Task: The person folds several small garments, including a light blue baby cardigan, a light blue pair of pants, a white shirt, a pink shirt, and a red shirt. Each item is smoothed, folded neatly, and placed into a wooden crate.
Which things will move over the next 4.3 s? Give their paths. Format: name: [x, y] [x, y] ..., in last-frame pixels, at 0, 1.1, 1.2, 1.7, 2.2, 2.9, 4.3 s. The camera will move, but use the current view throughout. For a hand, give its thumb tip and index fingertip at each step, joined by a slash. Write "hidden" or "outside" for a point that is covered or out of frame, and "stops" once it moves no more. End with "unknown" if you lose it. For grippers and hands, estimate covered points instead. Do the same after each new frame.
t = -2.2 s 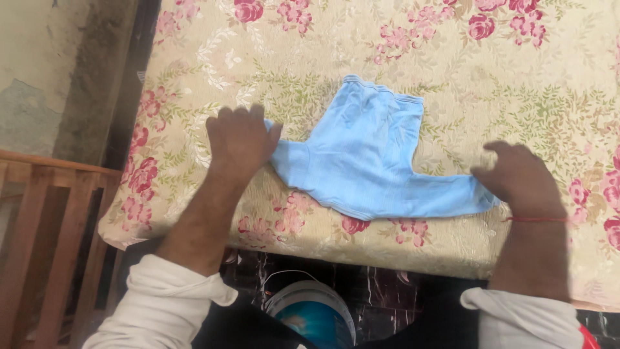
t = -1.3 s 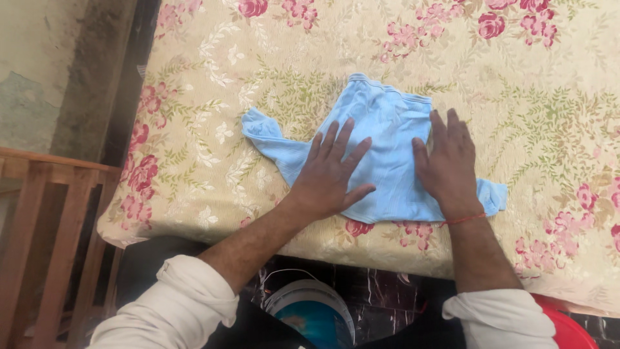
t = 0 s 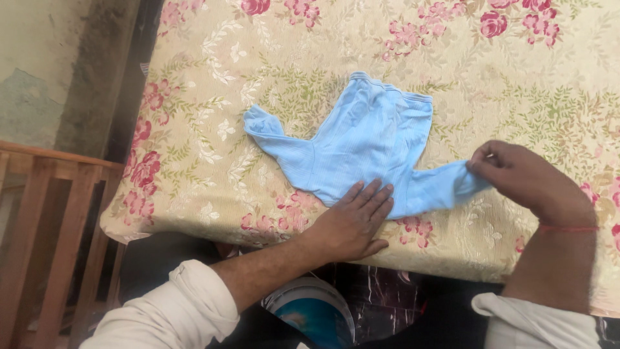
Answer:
left hand: [386, 245]/[387, 200] [379, 235]/[373, 212] [360, 195]/[351, 184] [261, 145]/[255, 137] [311, 124]/[315, 126] [356, 174]/[359, 157] [342, 160]/[339, 116]
right hand: [471, 166]/[471, 166] [380, 173]/[376, 163] [377, 178]/[374, 169] [376, 182]/[378, 164] [376, 183]/[379, 164] [399, 152]/[404, 139] [388, 174]/[405, 144]

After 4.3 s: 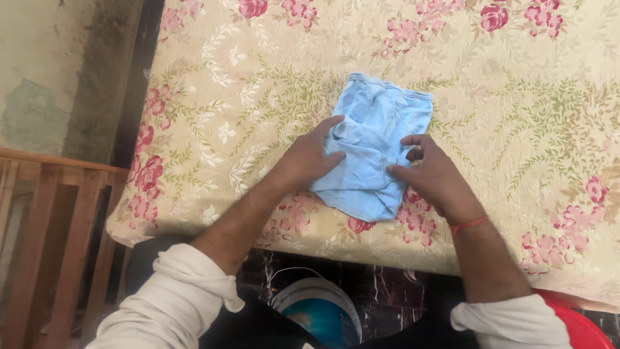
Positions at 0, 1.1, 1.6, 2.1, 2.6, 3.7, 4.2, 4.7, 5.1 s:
light blue baby cardigan: [373, 148] [375, 151] [367, 174] [367, 178] [367, 184] [196, 200] outside outside outside
left hand: [343, 157]/[339, 115] [336, 151]/[339, 132] [339, 153]/[328, 138] [331, 177]/[325, 169] [358, 189]/[360, 141] [165, 216]/[170, 174] outside outside outside
right hand: [389, 171]/[404, 141] [415, 158]/[413, 140] [395, 157]/[408, 139] [394, 165]/[395, 153] [387, 175]/[377, 161] unknown

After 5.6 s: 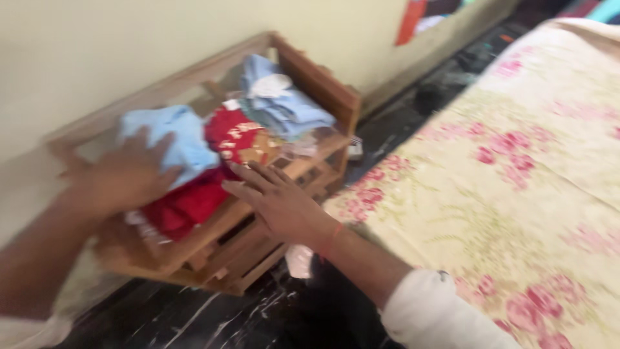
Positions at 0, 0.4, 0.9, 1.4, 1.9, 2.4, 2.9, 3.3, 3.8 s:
light blue baby pants: hidden hidden outside outside outside [544, 320] [511, 315] [521, 292] [519, 291]
right hand: [256, 208]/[227, 180] [527, 332]/[538, 295] outside outside outside [489, 329]/[491, 309] [543, 325]/[579, 319] outside/[618, 346] [587, 344]/[609, 340]

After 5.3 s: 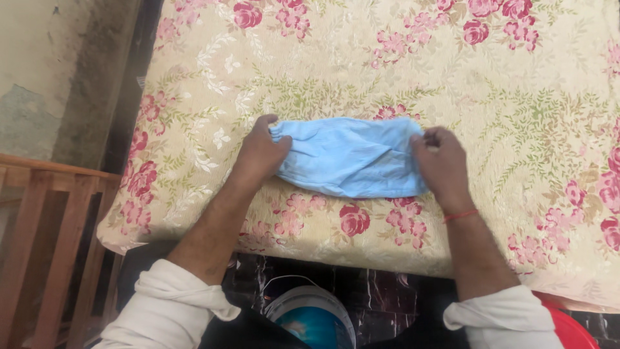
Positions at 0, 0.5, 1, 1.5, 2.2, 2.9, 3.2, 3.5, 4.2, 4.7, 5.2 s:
light blue baby pants: [349, 157] [354, 157] [350, 167] [356, 159] [362, 163] [399, 160] [397, 160] [394, 159] [357, 150] [354, 163] [358, 154]
left hand: [287, 139]/[270, 117] [278, 134]/[267, 114] [279, 132]/[265, 112] [351, 186]/[350, 154] [372, 209]/[358, 162] [380, 219]/[369, 174] [382, 222]/[379, 178] [386, 220]/[383, 178] [350, 153]/[343, 137] [326, 149]/[313, 126] [345, 166]/[342, 142]
right hand: [414, 137]/[423, 137] [444, 145]/[451, 130] [443, 164]/[445, 164] [372, 182]/[373, 151] [413, 167]/[442, 165] [463, 160]/[484, 152] [454, 145]/[469, 135] [444, 129]/[447, 123] [345, 189]/[362, 136] [377, 162]/[383, 135] [359, 178]/[354, 147]

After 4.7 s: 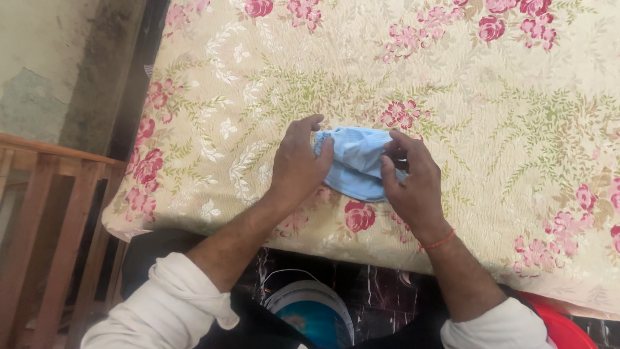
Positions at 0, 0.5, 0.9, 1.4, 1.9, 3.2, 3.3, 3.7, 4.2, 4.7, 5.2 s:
light blue baby pants: [358, 160] [363, 151] [359, 161] [359, 163] [358, 164] [359, 149] [359, 149] [353, 148] [360, 150] [290, 160] outside
left hand: [331, 144]/[319, 120] [349, 163]/[347, 139] [329, 144]/[327, 124] [339, 146]/[312, 128] [341, 157]/[311, 147] [341, 138]/[354, 123] [349, 147]/[355, 125] [341, 138]/[351, 123] [355, 141]/[365, 130] [266, 160]/[272, 136] outside
right hand: [382, 160]/[390, 132] [364, 175]/[360, 144] [390, 158]/[391, 137] [379, 167]/[378, 155] [381, 163]/[385, 152] [373, 167]/[375, 147] [371, 168]/[374, 148] [367, 172]/[363, 154] [383, 171]/[383, 159] [334, 184]/[325, 157] outside

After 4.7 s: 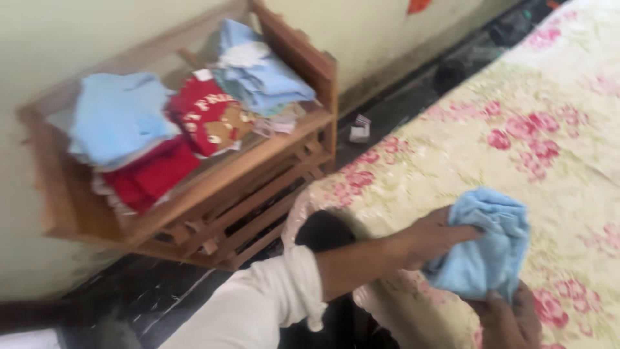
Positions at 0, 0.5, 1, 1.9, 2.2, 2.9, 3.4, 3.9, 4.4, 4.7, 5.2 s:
light blue baby pants: [481, 246] [275, 71] [277, 54] hidden hidden hidden hidden hidden hidden hidden hidden
white baby shirt: hidden hidden hidden outside outside outside outside [477, 262] [488, 287] [512, 254] [516, 260]
left hand: [480, 233]/[491, 222] [264, 57]/[251, 47] [370, 148]/[367, 130] outside outside outside [514, 244]/[512, 269] [488, 223]/[495, 247] [502, 240]/[506, 243] [473, 197]/[471, 196] [467, 250]/[478, 237]
right hand: [495, 292]/[499, 267] [316, 81]/[321, 74] [422, 233]/[421, 220] outside outside outside outside [495, 319]/[492, 307] [572, 295]/[556, 286] [619, 330]/[618, 326] [533, 312]/[546, 304]

